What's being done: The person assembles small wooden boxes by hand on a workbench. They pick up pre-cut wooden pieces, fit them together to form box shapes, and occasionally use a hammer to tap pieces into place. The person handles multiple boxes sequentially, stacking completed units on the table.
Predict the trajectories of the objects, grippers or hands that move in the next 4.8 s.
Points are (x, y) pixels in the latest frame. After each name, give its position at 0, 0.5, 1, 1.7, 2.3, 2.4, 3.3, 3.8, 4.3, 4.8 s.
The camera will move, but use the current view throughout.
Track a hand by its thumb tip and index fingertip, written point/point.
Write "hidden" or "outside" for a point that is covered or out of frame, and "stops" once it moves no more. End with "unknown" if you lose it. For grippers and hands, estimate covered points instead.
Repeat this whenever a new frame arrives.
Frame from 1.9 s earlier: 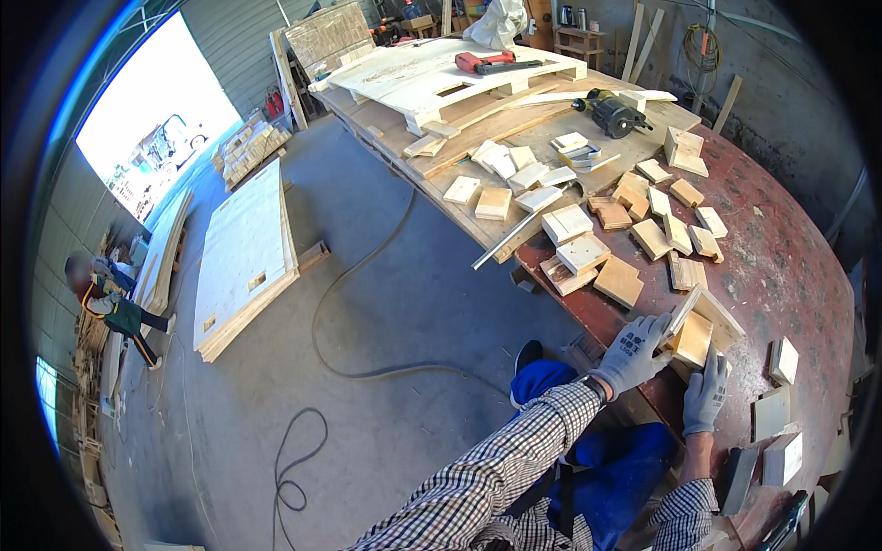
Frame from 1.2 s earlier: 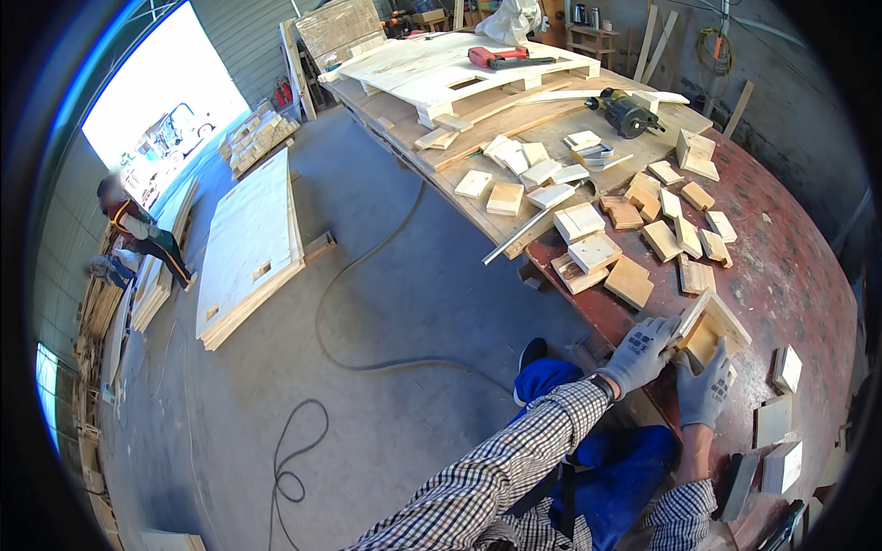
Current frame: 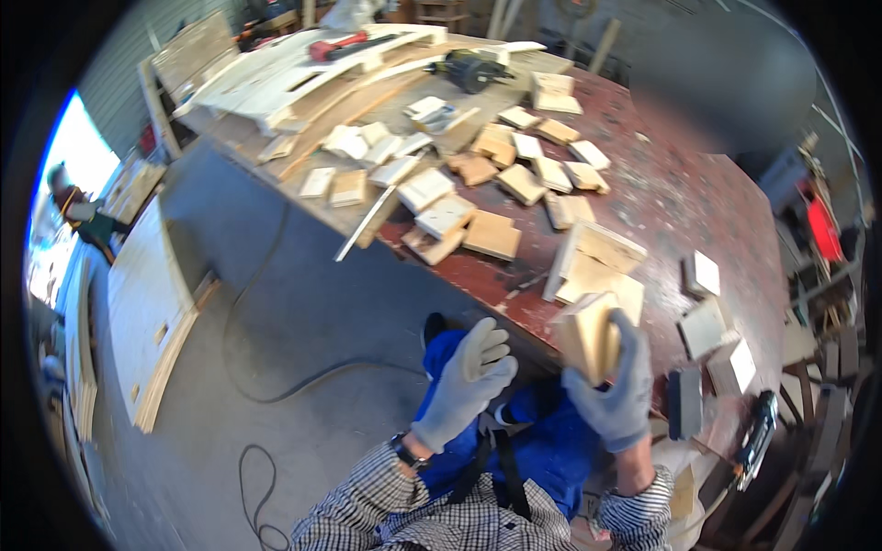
stack of square wooden blocks: (588, 337) (407, 231) (426, 178) (431, 177) (419, 168) (413, 158) (435, 178) (442, 181) stops
wooden block with U-shaped notch: (493, 147) (493, 147) (493, 147) (493, 147) (493, 147) (493, 147) (493, 147) (493, 147) (494, 150) (479, 161)
left hand: (511, 365)/(496, 322) (418, 235)/(399, 215) (417, 166)/(401, 163) (423, 201)/(408, 145) (415, 188)/(398, 139) (408, 177)/(387, 132) (428, 173)/(409, 127) (479, 166)/(476, 123) (500, 170)/(468, 138) (463, 191)/(463, 141)
right hand: (580, 371)/(619, 315) (608, 340)/(621, 310) (605, 331)/(609, 323) (601, 336)/(608, 324) (602, 335)/(607, 325) (603, 335)/(608, 325) (602, 334)/(609, 323) (597, 336)/(607, 324) stops

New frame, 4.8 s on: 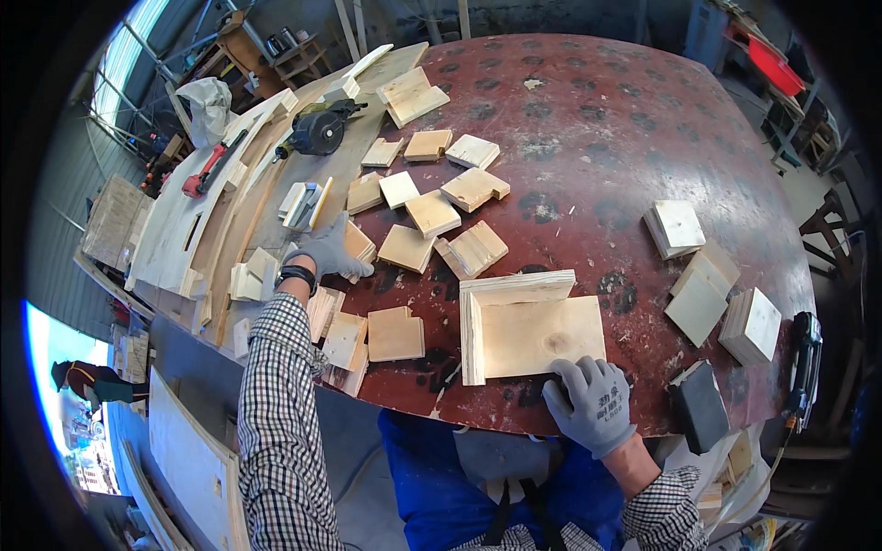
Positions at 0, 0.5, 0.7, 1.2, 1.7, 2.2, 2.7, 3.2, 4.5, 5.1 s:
wooden block with U-shaped notch: (357, 240) (315, 243) (300, 319) (511, 450) (548, 464) (563, 480) (734, 358) (726, 352) (546, 460) (573, 465)
reddish stepped wooden block: (360, 252) (327, 249) (341, 348) (497, 455) (526, 446) (541, 462) (528, 458) (506, 455) (439, 449) (425, 389)
left hand: (363, 276)/(340, 217) (340, 292)/(314, 200) (328, 382)/(333, 259) (517, 478)/(497, 389) (533, 498)/(498, 444) (503, 486)/(538, 453) (488, 465)/(516, 445) (469, 462)/(491, 441) (426, 467)/(444, 440) (373, 390)/(392, 415)
right hand: (554, 385)/(560, 371) (552, 384)/(559, 364) (561, 392)/(570, 355) (528, 482)/(550, 417) (572, 475)/(576, 435) (583, 489)/(594, 463) (749, 370)/(743, 362) (743, 362)/(736, 355) (567, 475)/(563, 433) (594, 477)/(584, 441)

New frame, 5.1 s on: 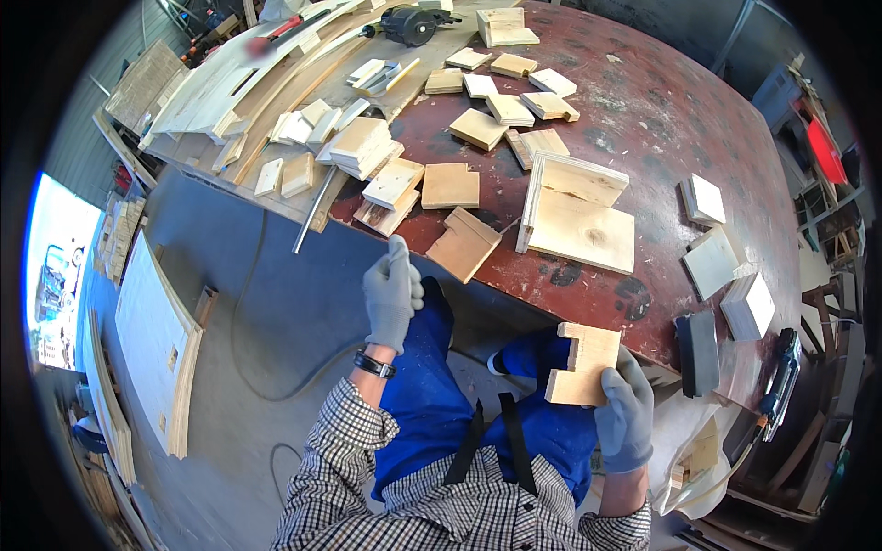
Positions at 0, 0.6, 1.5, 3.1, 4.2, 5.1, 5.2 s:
wooden block with U-shaped notch: (584, 365) (577, 380) (572, 408) (558, 213) (566, 193) stops
reddish stepped wooden block: (463, 245) (463, 245) (463, 245) (463, 245) (565, 247) (575, 228) (575, 228)
pale wooden block with nail holes: (393, 183) (389, 181) (495, 378) (383, 196) stops
left hand: (407, 237)/(412, 273) (398, 203)/(361, 168) (450, 401)/(482, 339) (441, 279)/(420, 228) (574, 298)/(552, 241) (563, 267)/(557, 228) (554, 262)/(552, 222)
right hand: (612, 372)/(599, 343) (600, 385)/(589, 352) (582, 398)/(565, 361) (561, 249)/(590, 215) (604, 237)/(602, 217) (571, 254)/(603, 215) (568, 260)/(602, 216)

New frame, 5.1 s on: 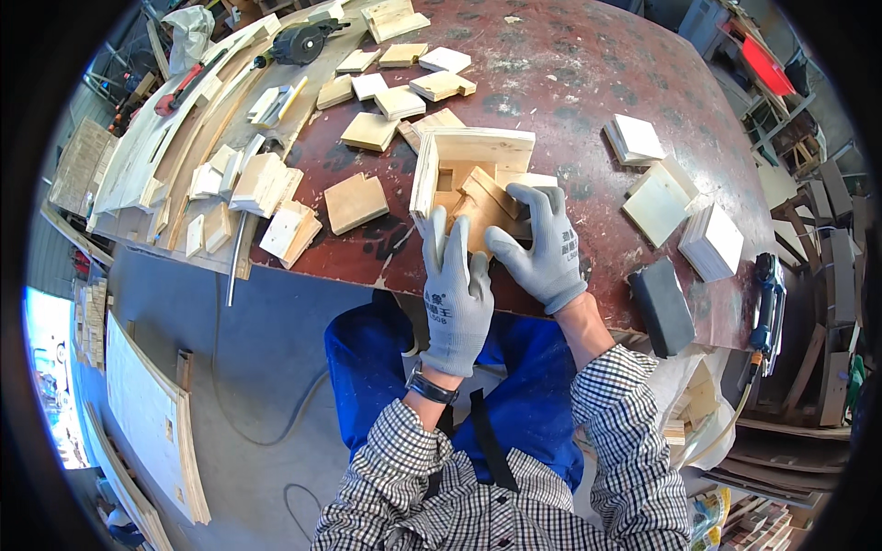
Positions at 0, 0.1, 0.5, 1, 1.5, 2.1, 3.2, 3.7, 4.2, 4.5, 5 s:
reddish stepped wooden block: (482, 209) (482, 209) (477, 208) (477, 202) (479, 203) (472, 191) (469, 187) (475, 199) (468, 185) stops
left hand: (480, 255)/(461, 216) (470, 252)/(453, 211) (464, 272)/(440, 227) (445, 229)/(422, 176) (447, 223)/(426, 181) (442, 225)/(424, 192) (450, 223)/(427, 195) (453, 223)/(426, 198) (454, 223)/(429, 195) (459, 218)/(421, 201) (456, 217)/(422, 199)
right hand: (487, 238)/(515, 186) (484, 246)/(513, 187) (480, 252)/(499, 195) (480, 245)/(512, 182) (490, 247)/(500, 182) (443, 228)/(510, 186) (482, 223)/(511, 166) (510, 198)/(500, 175) (492, 232)/(500, 170) (494, 229)/(497, 173) (484, 221)/(504, 163)

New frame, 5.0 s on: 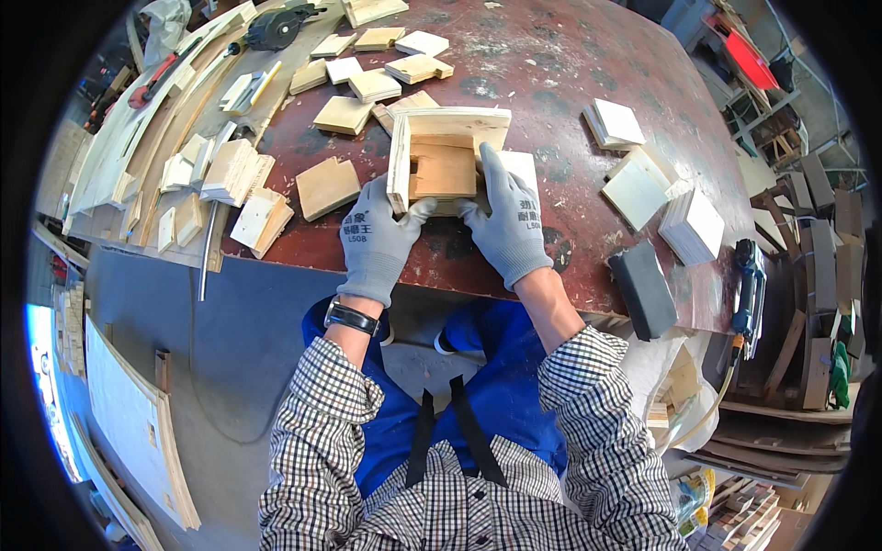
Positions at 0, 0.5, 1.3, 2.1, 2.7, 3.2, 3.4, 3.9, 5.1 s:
three-sided plywood corner jig: (451, 154) (456, 153) (466, 161) (430, 176) (470, 153) (464, 160) (460, 169) (462, 174) (465, 174)
reddish stepped wooden block: (444, 167) (449, 167) (455, 173) (443, 189) hidden hidden hidden hidden hidden
tan block with corner cutout: (328, 187) (328, 187) (328, 187) (328, 187) (311, 187) (451, 162) stops
left hand: (436, 200)/(401, 182) (439, 199)/(408, 182) (444, 204)/(413, 183) (436, 224)/(408, 196) (440, 233)/(424, 223) (445, 216)/(416, 191) (436, 217)/(410, 188) (421, 222)/(407, 190) (443, 215)/(408, 197)
right hand: (465, 205)/(486, 146) (469, 201)/(488, 146) (475, 208)/(490, 150) (407, 127)/(415, 76) (338, 216)/(318, 169) (507, 185)/(437, 186) (518, 174)/(516, 120) (430, 220)/(493, 170) (459, 220)/(487, 165)

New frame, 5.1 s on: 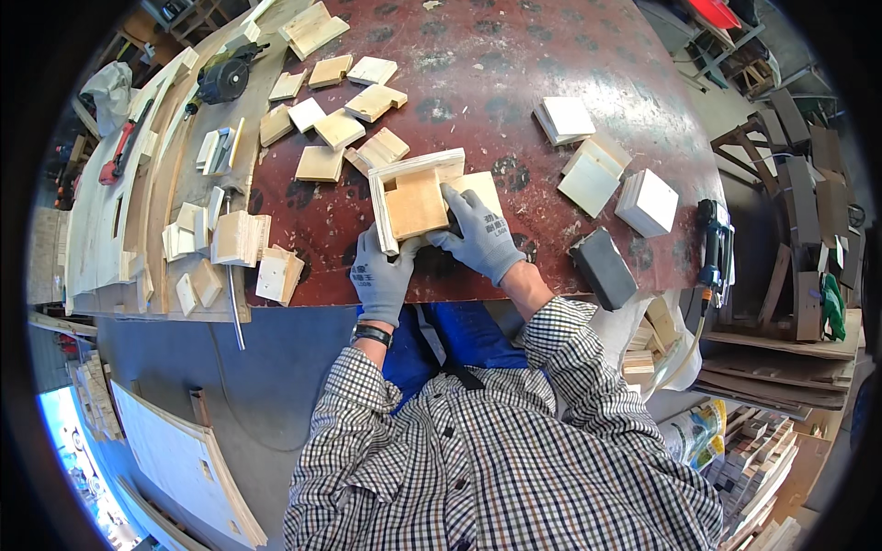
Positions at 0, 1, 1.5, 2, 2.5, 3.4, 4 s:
three-sided plywood corner jig: (430, 197) (433, 197) (432, 193) (442, 204) (449, 210) (439, 207) (440, 205)
yellowish notched wooden block: (329, 72) (329, 72) (329, 72) (329, 72) (329, 72) (476, 44) (535, 134)
left hand: (419, 237)/(387, 226) (417, 240)/(385, 217) (428, 234)/(380, 204) (441, 247)/(392, 217) (447, 258)/(399, 226) (433, 250)/(387, 221) (425, 274)/(383, 236)
right hand: (433, 238)/(446, 185) (427, 247)/(452, 185) (440, 236)/(460, 191) (390, 73)/(387, 61) (345, 60)/(349, 45) (475, 72)/(496, 35) (524, 177)/(563, 107)

